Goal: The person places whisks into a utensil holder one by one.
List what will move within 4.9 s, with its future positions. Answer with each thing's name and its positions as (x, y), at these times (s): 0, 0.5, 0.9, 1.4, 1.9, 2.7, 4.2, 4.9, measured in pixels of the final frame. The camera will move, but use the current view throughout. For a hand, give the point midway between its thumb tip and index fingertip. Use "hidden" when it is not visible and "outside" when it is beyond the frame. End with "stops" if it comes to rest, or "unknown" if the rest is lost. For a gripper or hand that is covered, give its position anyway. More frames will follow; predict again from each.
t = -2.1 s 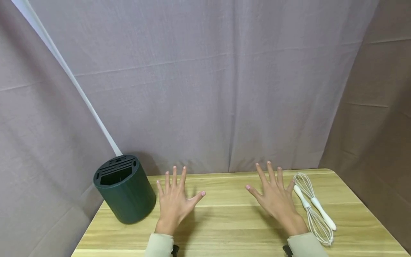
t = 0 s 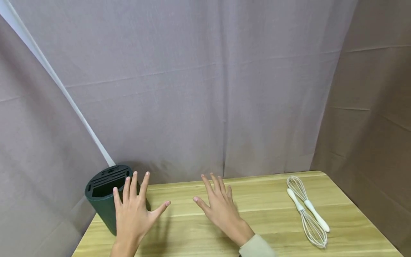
dark green utensil holder: (114, 199) (114, 199) (114, 199) (114, 199) (118, 201) (117, 201) (125, 205) (130, 207)
left hand: (167, 186) (150, 183) (128, 180) (112, 178) (93, 183) (97, 184) (112, 182) (116, 183)
right hand: (206, 184) (193, 191) (179, 193) (163, 194) (155, 194) (141, 191) (145, 193) (150, 193)

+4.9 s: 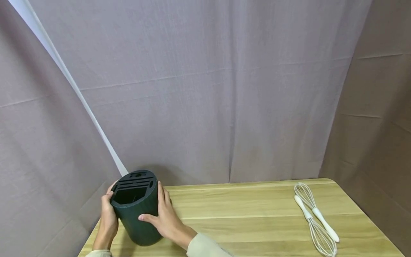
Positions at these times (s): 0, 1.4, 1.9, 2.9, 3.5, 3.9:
dark green utensil holder: (138, 208) (160, 213) (172, 214) (192, 214) (207, 213) (212, 212)
left hand: (124, 183) (144, 188) (155, 188) (178, 191) (200, 199) (208, 202)
right hand: (157, 195) (179, 199) (192, 201) (214, 201) (229, 201) (234, 200)

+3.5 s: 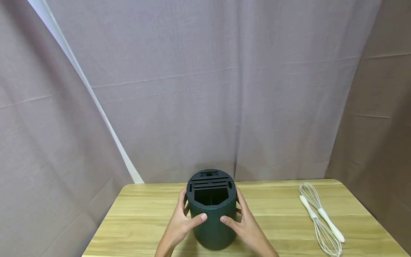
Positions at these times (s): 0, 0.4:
left hand: (206, 196) (214, 199)

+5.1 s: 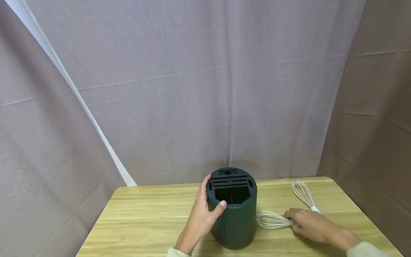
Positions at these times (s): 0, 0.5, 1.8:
white whisk: (292, 223) (292, 223) (283, 179)
right hand: (292, 221) (291, 222) (285, 171)

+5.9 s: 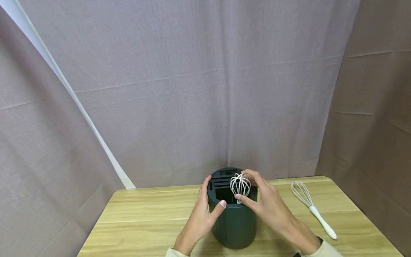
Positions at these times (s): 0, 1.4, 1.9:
white whisk: (240, 198) (242, 190) (240, 176)
right hand: (246, 183) (248, 173) (248, 159)

